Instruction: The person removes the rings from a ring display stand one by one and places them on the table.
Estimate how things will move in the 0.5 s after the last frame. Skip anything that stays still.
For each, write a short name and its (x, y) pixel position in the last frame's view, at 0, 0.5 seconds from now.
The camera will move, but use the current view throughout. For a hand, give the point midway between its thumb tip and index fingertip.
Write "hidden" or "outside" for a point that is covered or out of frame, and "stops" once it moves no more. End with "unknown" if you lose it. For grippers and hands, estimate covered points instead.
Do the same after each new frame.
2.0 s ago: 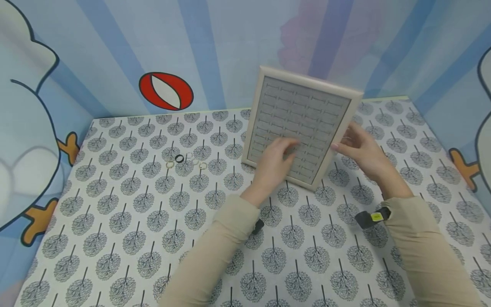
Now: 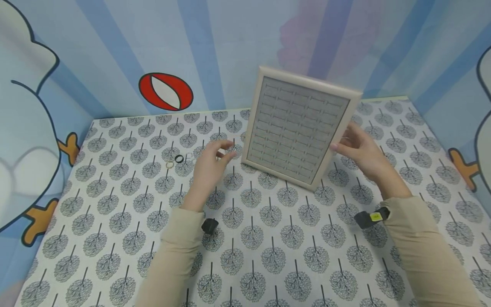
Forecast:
small thin metal ring: (234, 149) (204, 161)
left hand: (234, 149) (207, 160)

